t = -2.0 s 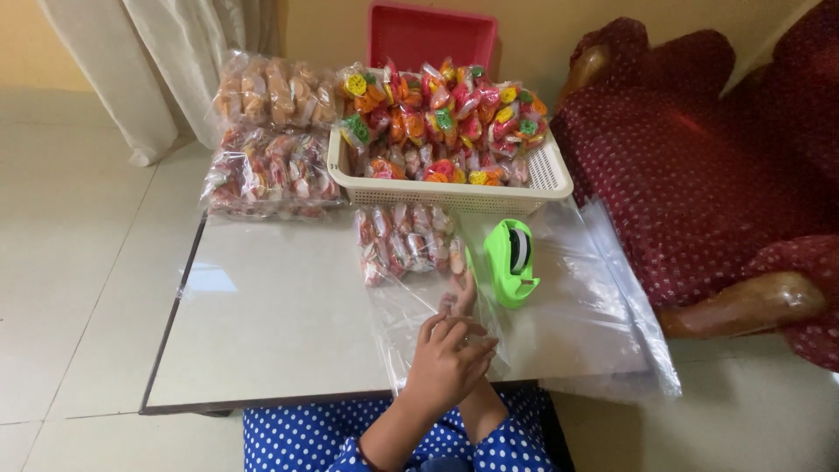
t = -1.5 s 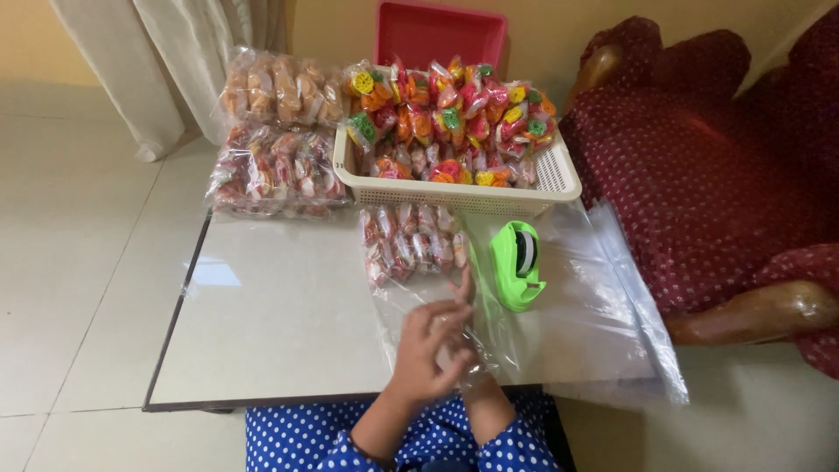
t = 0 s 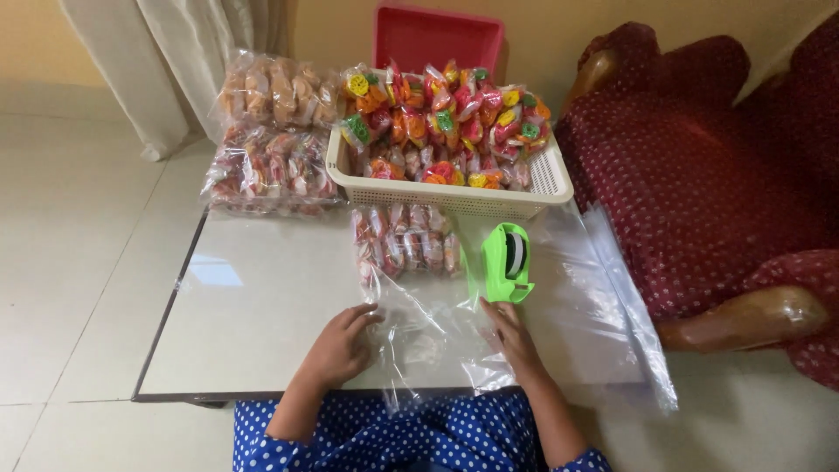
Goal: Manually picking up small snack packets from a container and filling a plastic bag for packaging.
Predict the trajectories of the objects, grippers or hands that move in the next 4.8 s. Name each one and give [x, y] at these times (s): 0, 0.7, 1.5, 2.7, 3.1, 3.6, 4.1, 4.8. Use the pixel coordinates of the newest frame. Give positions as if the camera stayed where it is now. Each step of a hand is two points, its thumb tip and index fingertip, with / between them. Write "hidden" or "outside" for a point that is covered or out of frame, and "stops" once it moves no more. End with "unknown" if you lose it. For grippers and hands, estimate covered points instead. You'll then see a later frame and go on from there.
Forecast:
left hand: [370, 345]/[383, 324] [342, 272]/[353, 271] [374, 216]/[361, 184] [373, 262]/[377, 247] [365, 256]/[370, 250] [364, 260]/[370, 259] [357, 263]/[377, 253] [361, 293]/[363, 269]
right hand: [487, 334]/[484, 302] [521, 285]/[511, 282] [544, 203]/[531, 211] [562, 207]/[568, 170] [477, 268]/[484, 243] [432, 344]/[443, 320] [419, 348]/[435, 314] [449, 326]/[477, 265]

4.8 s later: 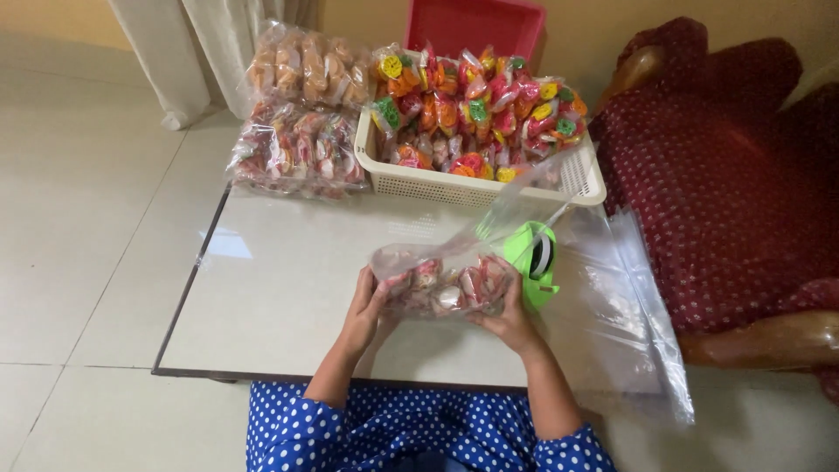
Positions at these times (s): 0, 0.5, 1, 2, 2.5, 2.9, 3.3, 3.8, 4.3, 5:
left hand: [383, 282]/[386, 257] [405, 278]/[411, 247] [394, 250]/[409, 232] [357, 281]/[381, 259] [435, 261]/[425, 235] [435, 252]/[433, 224] [440, 232]/[457, 238] [460, 235]/[483, 229] [418, 351]/[409, 253] [384, 227]/[380, 216]
right hand: [469, 321]/[502, 261] [447, 314]/[514, 271] [445, 318]/[506, 276] [474, 288]/[499, 251] [482, 282]/[482, 244] [505, 272]/[464, 235] [495, 290]/[488, 259] [520, 266]/[538, 245] [521, 211]/[519, 205] [557, 244]/[560, 230]

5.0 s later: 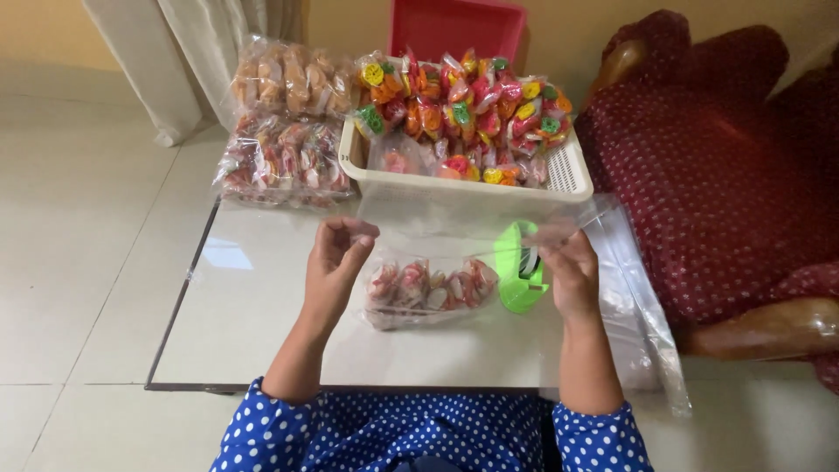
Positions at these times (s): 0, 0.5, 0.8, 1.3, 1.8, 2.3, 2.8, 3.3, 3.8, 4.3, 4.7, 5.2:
clear plastic bag of red-and-white snack packets: [433, 278] [434, 277] [436, 277] [437, 276] [440, 273] [435, 275] [426, 278] [425, 274] [428, 274] [427, 276] [427, 273] [425, 263]
left hand: [368, 235]/[364, 224] [367, 219]/[364, 202] [376, 177]/[381, 165] [364, 173]/[369, 163] [356, 162]/[369, 154] [356, 145]/[361, 144] [356, 133]/[363, 130] [383, 268]/[371, 224] [382, 253]/[383, 245] [381, 249]/[381, 244] [381, 248]/[381, 243] [379, 271]/[372, 215]
right hand: [542, 244]/[544, 230] [546, 234]/[549, 229] [551, 238]/[555, 227] [585, 184]/[584, 182] [593, 210]/[603, 175] [519, 263]/[534, 266] [419, 306]/[404, 294] [429, 298]/[409, 282] [499, 267]/[501, 251] [487, 265]/[491, 236] [410, 226]/[410, 174] [398, 204]/[394, 183]

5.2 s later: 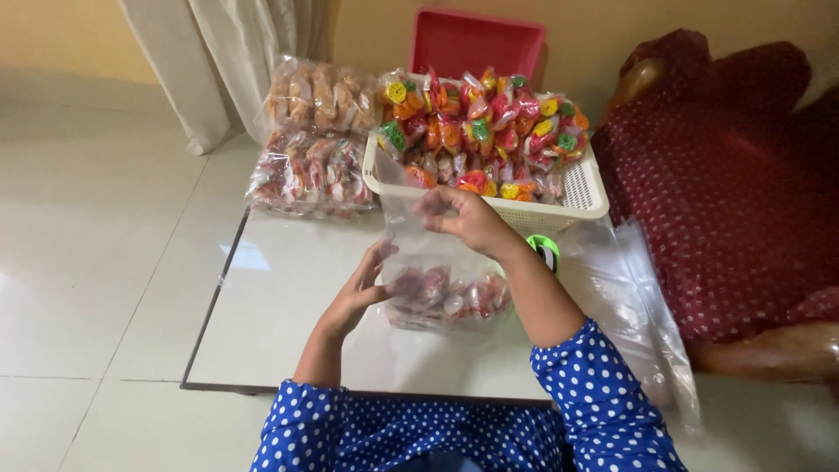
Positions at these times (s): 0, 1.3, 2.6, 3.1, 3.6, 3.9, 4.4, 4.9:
clear plastic bag of red-and-white snack packets: [443, 283] [449, 291] [449, 294] [455, 301] [454, 292] [450, 291] stops
left hand: [400, 291]/[394, 235] [398, 279]/[402, 291] [404, 285]/[404, 297] [488, 261]/[466, 229] [454, 293]/[433, 216] [401, 283]/[408, 262] [439, 264]/[442, 254] [437, 262]/[440, 256]
right hand: [419, 227]/[416, 207] [492, 301]/[482, 285] [486, 288]/[487, 286] [494, 285]/[504, 258] [501, 277]/[499, 268] [505, 275]/[501, 272] [498, 281]/[499, 269] [460, 240]/[470, 245]

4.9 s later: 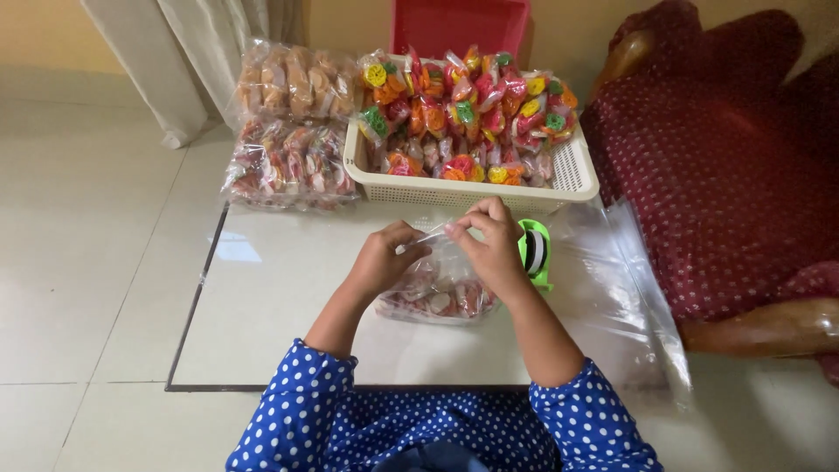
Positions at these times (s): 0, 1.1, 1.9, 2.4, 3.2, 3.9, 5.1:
left hand: [425, 250]/[428, 243] [426, 250]/[426, 254] [431, 266]/[430, 222] [432, 254]/[432, 246] [426, 255]/[425, 260] [425, 270]/[424, 242] [411, 288]/[419, 272]
right hand: [447, 227]/[458, 231] [483, 257]/[471, 253] [450, 253]/[450, 241] [459, 260]/[456, 242] [468, 263]/[467, 256] [466, 259]/[451, 252] [471, 282]/[458, 278]

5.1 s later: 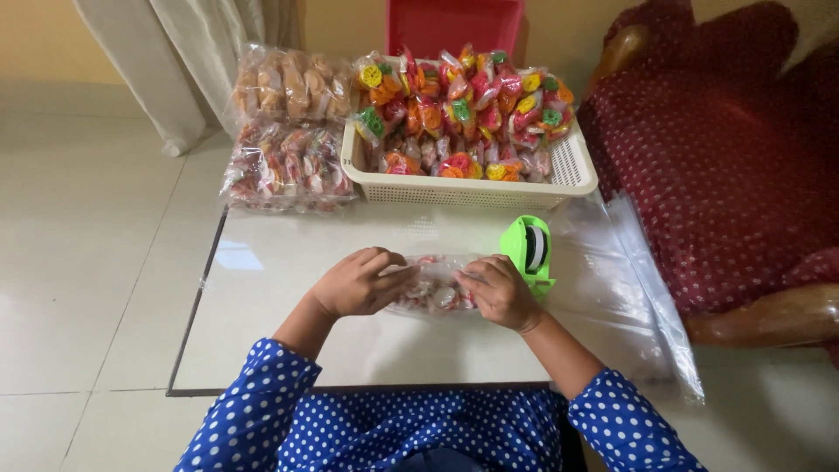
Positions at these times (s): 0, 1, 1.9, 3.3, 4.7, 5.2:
left hand: [408, 289]/[416, 273] [444, 287]/[450, 267] [440, 286]/[447, 271] [439, 287]/[437, 276] [442, 292]/[443, 270] [431, 289]/[438, 270]
right hand: [469, 282]/[455, 278] [482, 275]/[479, 273] [533, 271]/[535, 270] [513, 303]/[512, 293] [438, 351]/[445, 297] [445, 322]/[445, 284]

